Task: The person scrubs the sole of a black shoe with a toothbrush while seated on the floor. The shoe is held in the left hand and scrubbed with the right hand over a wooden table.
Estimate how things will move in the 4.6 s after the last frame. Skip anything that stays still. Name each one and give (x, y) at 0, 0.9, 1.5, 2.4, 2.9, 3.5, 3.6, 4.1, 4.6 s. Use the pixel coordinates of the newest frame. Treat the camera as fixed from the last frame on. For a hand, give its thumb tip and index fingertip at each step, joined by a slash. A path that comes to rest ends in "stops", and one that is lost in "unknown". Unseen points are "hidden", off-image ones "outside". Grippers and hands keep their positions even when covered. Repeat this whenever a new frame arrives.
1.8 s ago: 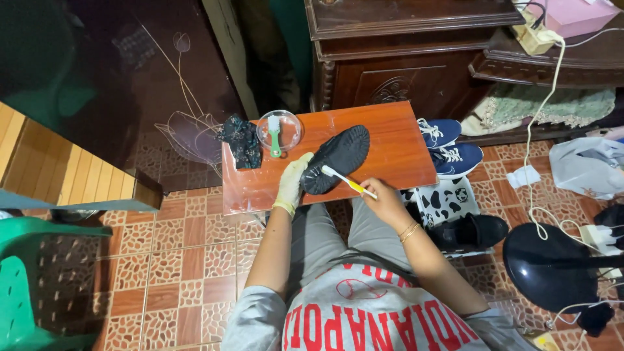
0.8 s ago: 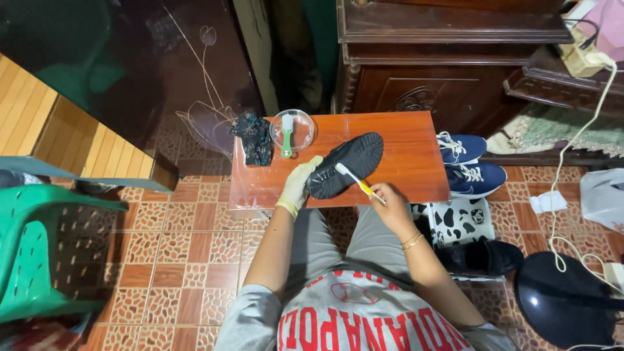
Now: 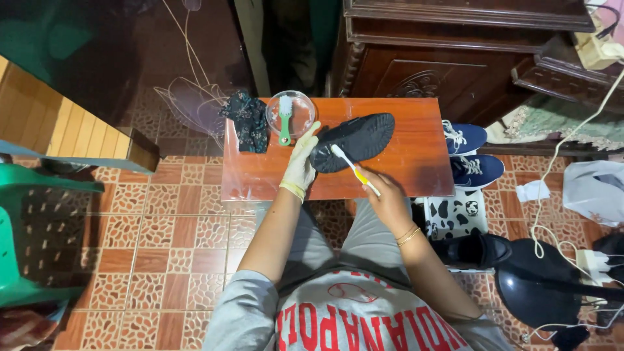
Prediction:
yellow and white toothbrush: (357, 172) (342, 177) (347, 168) (338, 174) (334, 177) (347, 173) (342, 180) (349, 173) (349, 178)
left hand: (315, 138)/(314, 124) (316, 142)/(317, 144) (317, 143)/(324, 136) stops
right hand: (362, 186)/(355, 166) (348, 188)/(340, 175) (353, 180)/(346, 166) (350, 184)/(339, 173) (341, 187)/(334, 178) (353, 187)/(344, 175) (350, 191)/(342, 181) (357, 186)/(348, 172) (357, 189)/(348, 177)

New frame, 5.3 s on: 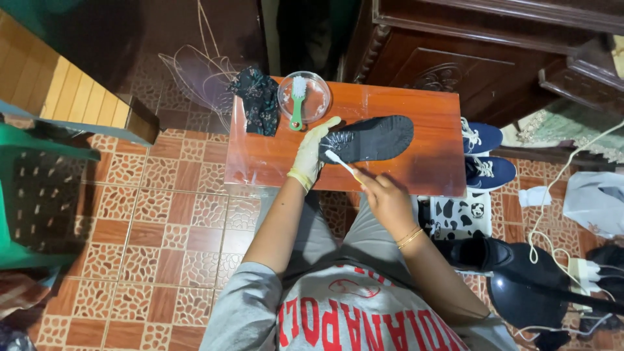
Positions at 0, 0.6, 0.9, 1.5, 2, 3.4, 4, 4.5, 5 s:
yellow and white toothbrush: (355, 174) (354, 180) (364, 175) (369, 176) (359, 178) (375, 158) (375, 160) (364, 170) (376, 161)
right hand: (366, 187)/(356, 174) (361, 192)/(355, 182) (370, 189)/(362, 175) (373, 189)/(366, 172) (367, 190)/(360, 179) (379, 173)/(373, 156) (376, 174)/(372, 158) (372, 183)/(365, 167) (379, 173)/(374, 156)

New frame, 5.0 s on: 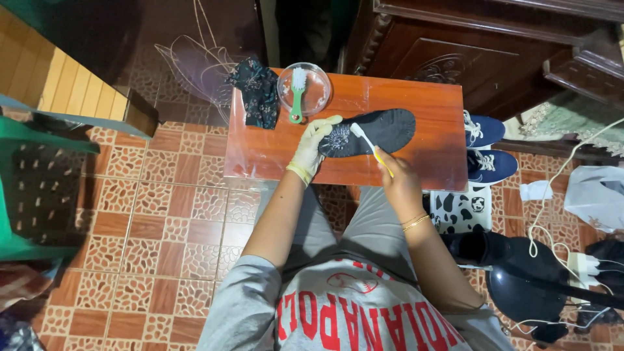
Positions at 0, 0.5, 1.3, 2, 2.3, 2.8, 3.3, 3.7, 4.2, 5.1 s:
yellow and white toothbrush: (376, 153) (361, 172) (358, 178) (360, 176) (360, 176) (351, 106) (348, 98) (358, 97) (374, 126) (373, 127)
right hand: (380, 166)/(374, 149) (368, 186)/(361, 171) (365, 189)/(358, 178) (367, 188)/(361, 175) (370, 189)/(362, 176) (359, 119)/(354, 104) (356, 106)/(352, 100) (363, 110)/(362, 99) (382, 136)/(375, 124) (353, 135)/(369, 128)

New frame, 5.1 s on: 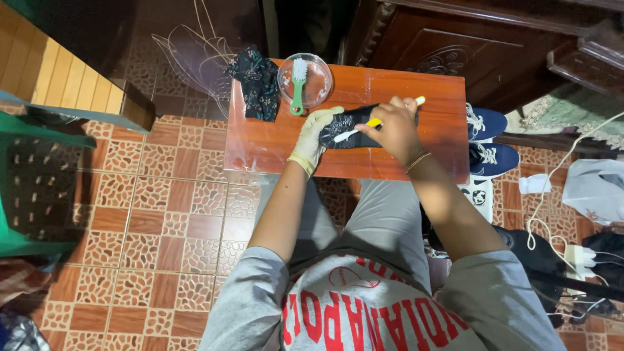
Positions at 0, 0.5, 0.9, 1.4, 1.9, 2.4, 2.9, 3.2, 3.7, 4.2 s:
yellow and white toothbrush: (377, 121) (374, 127) (382, 122) (378, 129) (381, 127) (387, 125) (373, 135) (385, 136) (391, 129) (387, 131)
right hand: (357, 129)/(373, 122) (353, 137)/(369, 129) (361, 129)/(378, 123) (357, 139)/(373, 130) (359, 135)/(376, 127) (366, 130)/(384, 127) (354, 143)/(370, 138) (363, 141)/(380, 138) (369, 132)/(386, 131) (365, 135)/(382, 133)

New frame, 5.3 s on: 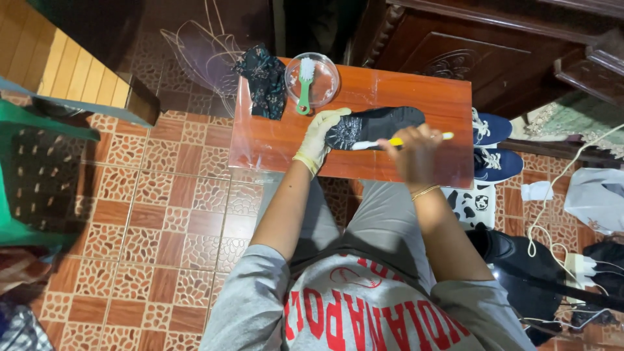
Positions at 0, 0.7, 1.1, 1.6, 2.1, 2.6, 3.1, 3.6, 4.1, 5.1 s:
yellow and white toothbrush: (401, 141) (408, 131) (401, 128) (411, 124) (407, 126) (405, 133) (413, 126) (403, 136) (411, 133) (409, 149)
right hand: (380, 144)/(395, 142) (385, 133)/(401, 132) (377, 127)/(395, 127) (389, 122)/(407, 125) (385, 125)/(402, 126) (383, 132)/(399, 133) (392, 124)/(408, 127) (382, 138)/(399, 137) (390, 134)/(407, 135) (386, 149)/(405, 153)

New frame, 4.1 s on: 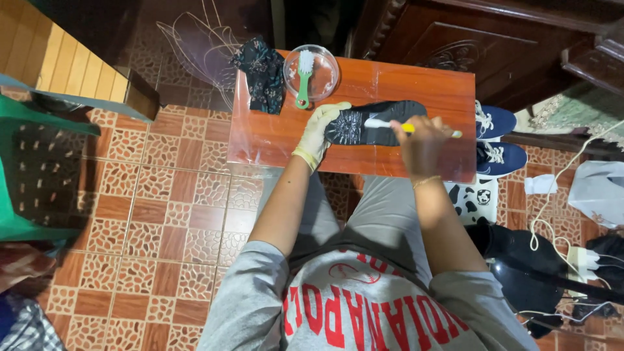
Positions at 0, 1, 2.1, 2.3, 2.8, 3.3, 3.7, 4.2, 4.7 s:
yellow and white toothbrush: (411, 128) (409, 144) (392, 148) (394, 147) (389, 147) (408, 142) (408, 145) (390, 154) (394, 153)
right hand: (390, 129)/(408, 130) (387, 144)/(406, 148) (390, 157)/(392, 132) (389, 157)/(390, 129) (384, 153)/(381, 130) (403, 146)/(402, 124) (404, 150)/(403, 126) (387, 161)/(382, 140) (388, 159)/(386, 138)

